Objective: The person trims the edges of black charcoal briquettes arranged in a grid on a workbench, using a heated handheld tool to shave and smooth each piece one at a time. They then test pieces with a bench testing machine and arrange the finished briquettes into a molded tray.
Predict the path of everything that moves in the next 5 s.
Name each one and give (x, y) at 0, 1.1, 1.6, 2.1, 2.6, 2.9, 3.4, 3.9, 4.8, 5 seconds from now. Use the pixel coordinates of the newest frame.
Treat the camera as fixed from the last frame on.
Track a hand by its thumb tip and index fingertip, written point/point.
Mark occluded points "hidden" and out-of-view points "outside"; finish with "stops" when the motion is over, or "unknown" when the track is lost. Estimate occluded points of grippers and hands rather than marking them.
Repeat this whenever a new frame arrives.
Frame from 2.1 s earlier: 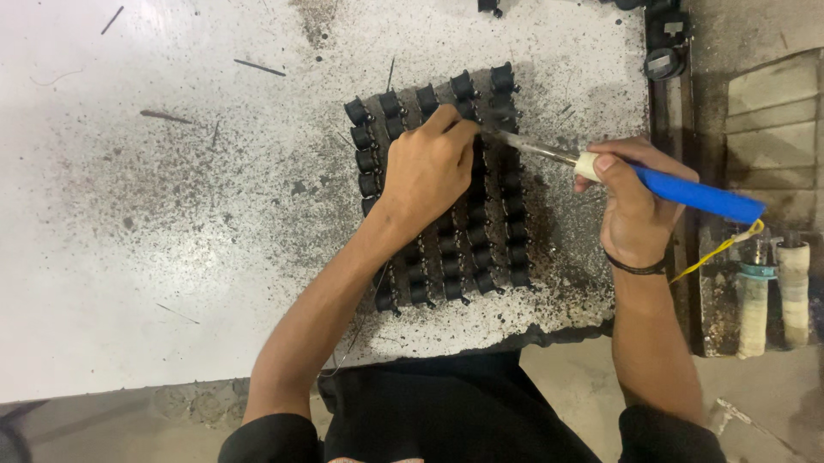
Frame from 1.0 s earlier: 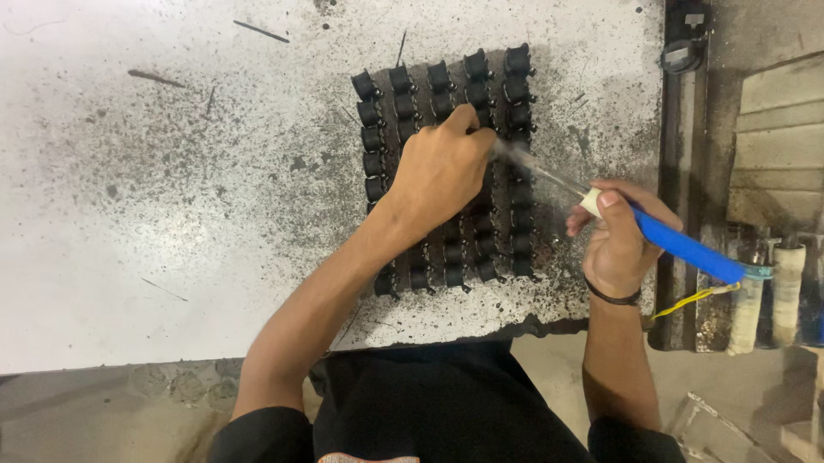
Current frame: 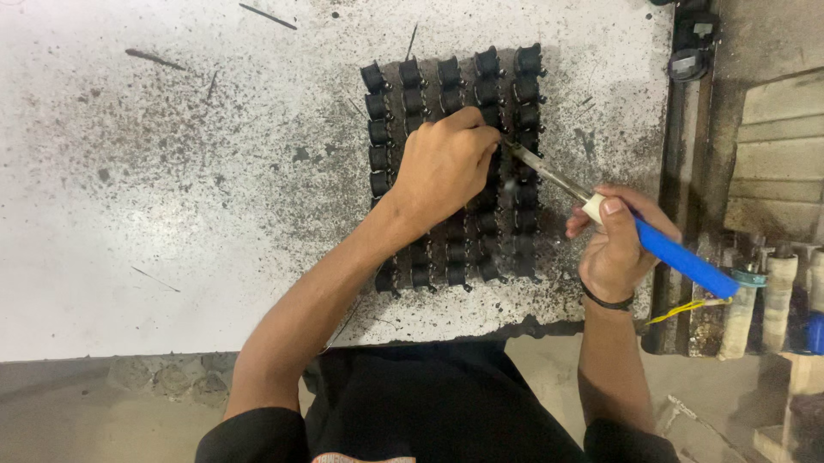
soldering iron with blue handle: (640, 231) (634, 267) (635, 265) (633, 270) (634, 269) (666, 279) (628, 291) stops
left hand: (487, 147)/(491, 144) (481, 182)/(491, 169) (475, 182)/(493, 167) (473, 182)/(488, 168) (482, 176)/(488, 172) (482, 183)/(485, 172) (472, 209)/(483, 197) stops
right hand: (618, 202)/(604, 190) (611, 238)/(599, 227) (613, 233)/(600, 224) (612, 239)/(601, 228) (611, 240)/(599, 230) (649, 246)/(633, 235) (611, 264)/(600, 252) stops

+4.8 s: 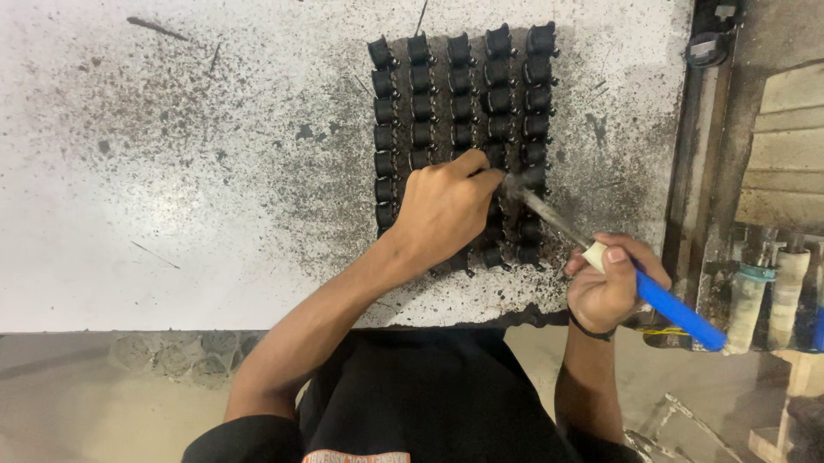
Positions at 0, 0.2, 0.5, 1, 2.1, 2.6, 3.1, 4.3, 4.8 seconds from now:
soldering iron with blue handle: (637, 282) (636, 284) (693, 297) (641, 304) (639, 310) (691, 327) (646, 331) (654, 325) (702, 345)
left hand: (481, 191)/(494, 181) (480, 191)/(492, 178) (489, 206)/(485, 199) (480, 224)/(495, 207) (481, 221)/(494, 204) (493, 244)/(492, 232) (486, 250)/(497, 229) (486, 246)/(496, 234) (486, 249)/(487, 237)
right hand: (623, 253)/(612, 242) (619, 254)/(609, 242) (672, 264)/(658, 249) (625, 278)/(609, 266) (625, 278)/(609, 268) (672, 297)/(665, 282) (625, 304)/(608, 292) (635, 297)/(618, 289) (672, 310)/(654, 297)

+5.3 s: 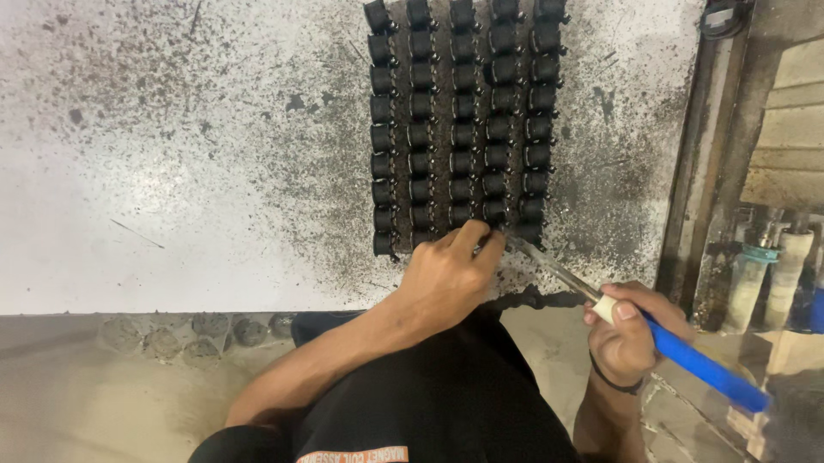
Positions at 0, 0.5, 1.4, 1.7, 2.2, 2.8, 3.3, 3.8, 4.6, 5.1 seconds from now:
soldering iron with blue handle: (653, 334) (655, 338) (648, 352) (683, 344) (679, 341) (670, 352) (683, 348) (669, 354) (673, 322) (675, 320)
left hand: (480, 271)/(495, 235) (478, 267)/(495, 234) (468, 267)/(494, 232) (514, 256)/(542, 221) (518, 263)/(533, 235) (516, 261)/(531, 234) (512, 260)/(531, 235) (513, 260)/(530, 235) (510, 238)/(534, 210) (516, 230)/(536, 205)
right hand: (630, 308)/(613, 293) (630, 311)/(613, 299) (635, 324)/(628, 301) (670, 312)/(652, 303) (660, 313)/(640, 303) (656, 321)/(636, 310) (659, 319)/(642, 308) (649, 323)/(633, 307) (657, 293)/(635, 281) (659, 289)/(639, 277)

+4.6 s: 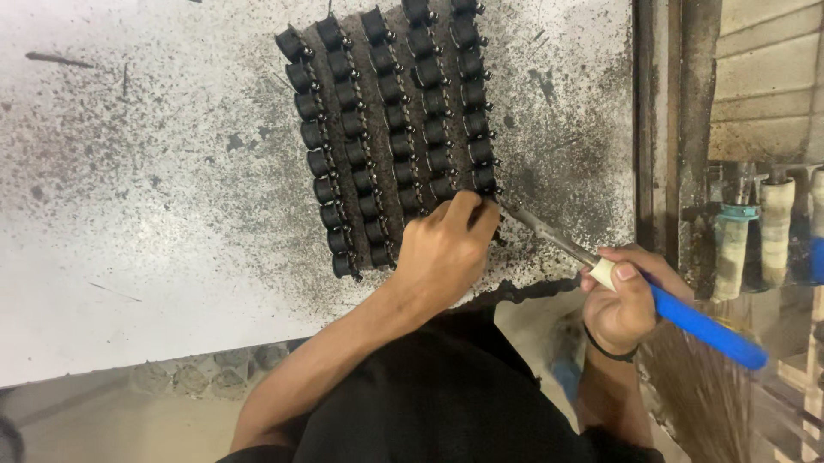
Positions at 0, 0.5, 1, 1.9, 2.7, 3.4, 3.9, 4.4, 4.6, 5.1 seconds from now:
soldering iron with blue handle: (653, 298) (654, 296) (667, 297) (642, 265) (644, 264) (641, 265) (638, 264) (648, 237) (639, 237) (640, 225)
left hand: (472, 238)/(489, 206) (474, 229)/(489, 201) (475, 230)/(489, 202) (466, 180)/(497, 135) (476, 193)/(487, 177) (476, 196)/(484, 179) (472, 190)/(485, 173) (454, 211)/(484, 187) (464, 157)/(495, 119) (471, 163)/(482, 150)
right hand: (632, 270)/(611, 261) (633, 266)/(613, 256) (642, 267)/(626, 254) (622, 236)/(608, 223) (623, 236)/(608, 227) (623, 238)/(607, 227) (617, 238)/(600, 228) (628, 209)/(615, 198) (618, 208)/(604, 197) (616, 201)/(602, 192)

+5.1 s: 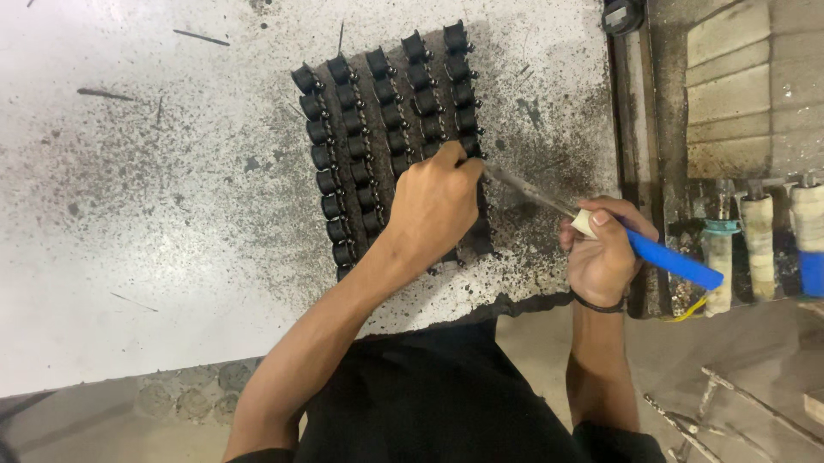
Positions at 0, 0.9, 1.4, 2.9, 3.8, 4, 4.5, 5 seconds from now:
soldering iron with blue handle: (627, 239) (633, 241) (624, 248) (627, 214) (626, 215) (639, 212) (628, 183) (624, 185)
left hand: (466, 182)/(476, 171) (465, 180)/(478, 170) (462, 182)/(471, 170) (462, 151)/(469, 146) (462, 153)/(468, 146) (464, 147)/(466, 142) (453, 107)/(466, 93) (460, 128)/(467, 119)
right hand: (603, 216)/(591, 209) (608, 215)/(596, 210) (599, 225)/(588, 213) (602, 187)/(588, 179) (602, 190)/(586, 182) (619, 187)/(606, 178) (600, 155)/(585, 147) (596, 157)/(582, 148)

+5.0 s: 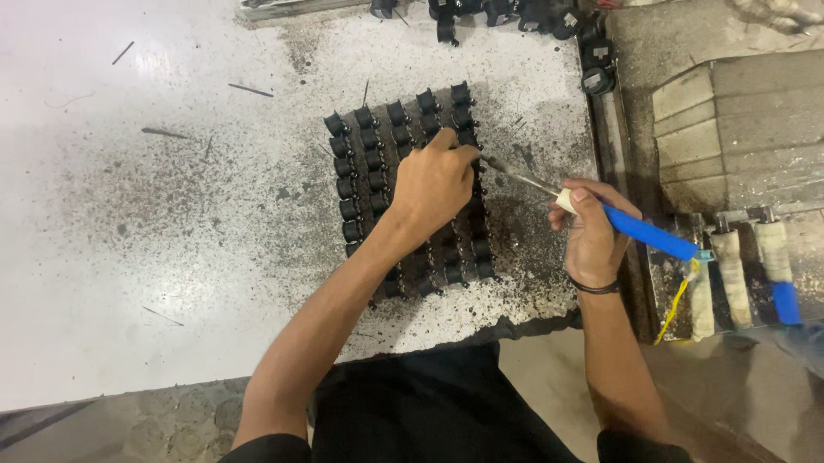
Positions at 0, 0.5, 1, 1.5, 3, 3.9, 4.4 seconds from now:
soldering iron with blue handle: (608, 216) (612, 208) (615, 209) (624, 207) (607, 182) (613, 181) (650, 174)
left hand: (465, 166)/(471, 159) (467, 165)/(468, 164) (468, 165)/(470, 163) (470, 157)/(465, 158) (463, 139)/(467, 141) (461, 138)/(468, 136) (466, 134)/(470, 123)
right hand: (582, 191)/(570, 185) (587, 185)/(572, 181) (591, 184)/(575, 180) (602, 182)/(586, 177) (579, 159)/(564, 159) (582, 156)/(569, 156) (616, 144)/(601, 141)

